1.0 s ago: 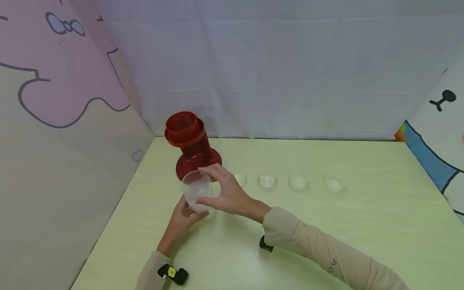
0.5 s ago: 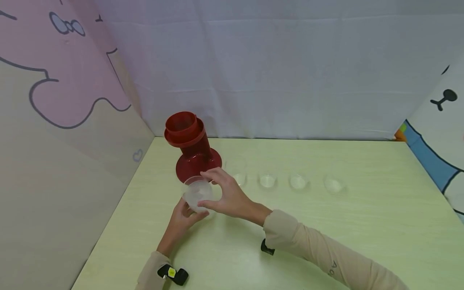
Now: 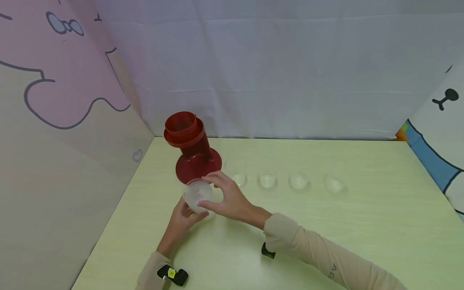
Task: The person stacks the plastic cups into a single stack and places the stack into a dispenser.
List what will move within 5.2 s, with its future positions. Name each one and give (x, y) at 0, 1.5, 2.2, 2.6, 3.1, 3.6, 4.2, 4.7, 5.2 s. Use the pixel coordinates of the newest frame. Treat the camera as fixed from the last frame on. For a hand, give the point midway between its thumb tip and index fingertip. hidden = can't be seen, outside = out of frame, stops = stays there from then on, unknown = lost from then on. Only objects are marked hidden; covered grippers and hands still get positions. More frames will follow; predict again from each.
right hand: (198, 193) (216, 192) (229, 184) (235, 178) (238, 172) (237, 169) (236, 168) (235, 171) (233, 171)

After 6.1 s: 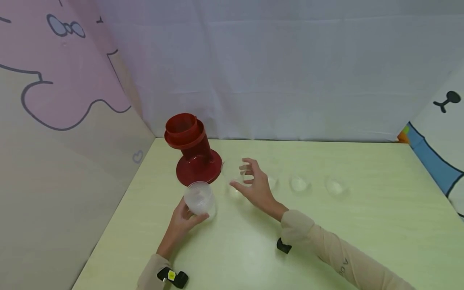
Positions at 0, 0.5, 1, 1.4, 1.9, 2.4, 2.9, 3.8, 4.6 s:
clear plastic cup: (234, 173) (232, 172) (230, 171) (229, 170) (227, 167) (221, 167) (215, 169) (202, 174) (198, 179)
right hand: (234, 171) (233, 170) (232, 170) (231, 169) (229, 164) (224, 165) (218, 167) (204, 172) (199, 179)

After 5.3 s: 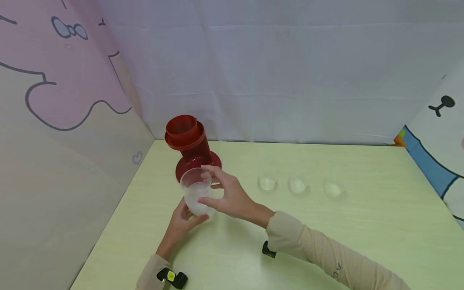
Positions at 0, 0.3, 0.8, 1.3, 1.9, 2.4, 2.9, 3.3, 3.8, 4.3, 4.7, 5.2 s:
clear plastic cup: (196, 186) (197, 187) (198, 190) (198, 194) (198, 197) stops
right hand: (198, 184) (199, 186) (200, 189) (198, 193) (198, 194) (201, 195) (208, 196) (214, 196) (224, 194) (236, 195) (241, 197) (253, 196)

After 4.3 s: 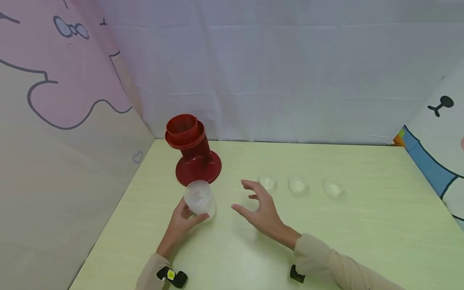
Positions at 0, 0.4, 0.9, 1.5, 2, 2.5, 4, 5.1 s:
clear plastic cup: (268, 178) (268, 178) (268, 178) (268, 178) (268, 178) (268, 178) (262, 175) (258, 172)
right hand: (235, 194) (241, 196) (253, 195) (266, 191) (270, 185) (268, 179) (261, 174) (257, 173)

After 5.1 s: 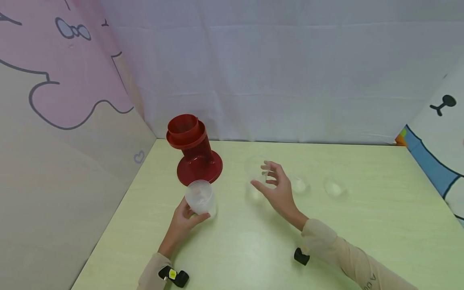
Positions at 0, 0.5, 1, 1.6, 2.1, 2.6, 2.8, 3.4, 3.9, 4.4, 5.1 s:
clear plastic cup: (258, 172) (254, 172) (250, 173) (247, 172) (245, 173) (239, 173) (237, 172) (233, 170) (229, 170) (224, 170) (216, 171)
right hand: (257, 172) (254, 173) (251, 174) (248, 173) (245, 173) (240, 172) (238, 172) (234, 169) (231, 168) (226, 169) (218, 171)

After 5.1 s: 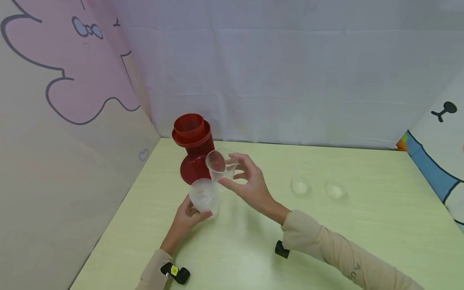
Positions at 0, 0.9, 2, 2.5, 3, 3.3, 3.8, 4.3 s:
clear plastic cup: (221, 168) (210, 168) (202, 174) (201, 177) (200, 182) (201, 185) (201, 187) (201, 191)
right hand: (223, 167) (212, 168) (203, 174) (203, 173) (202, 179) (203, 181) (203, 183) (203, 187)

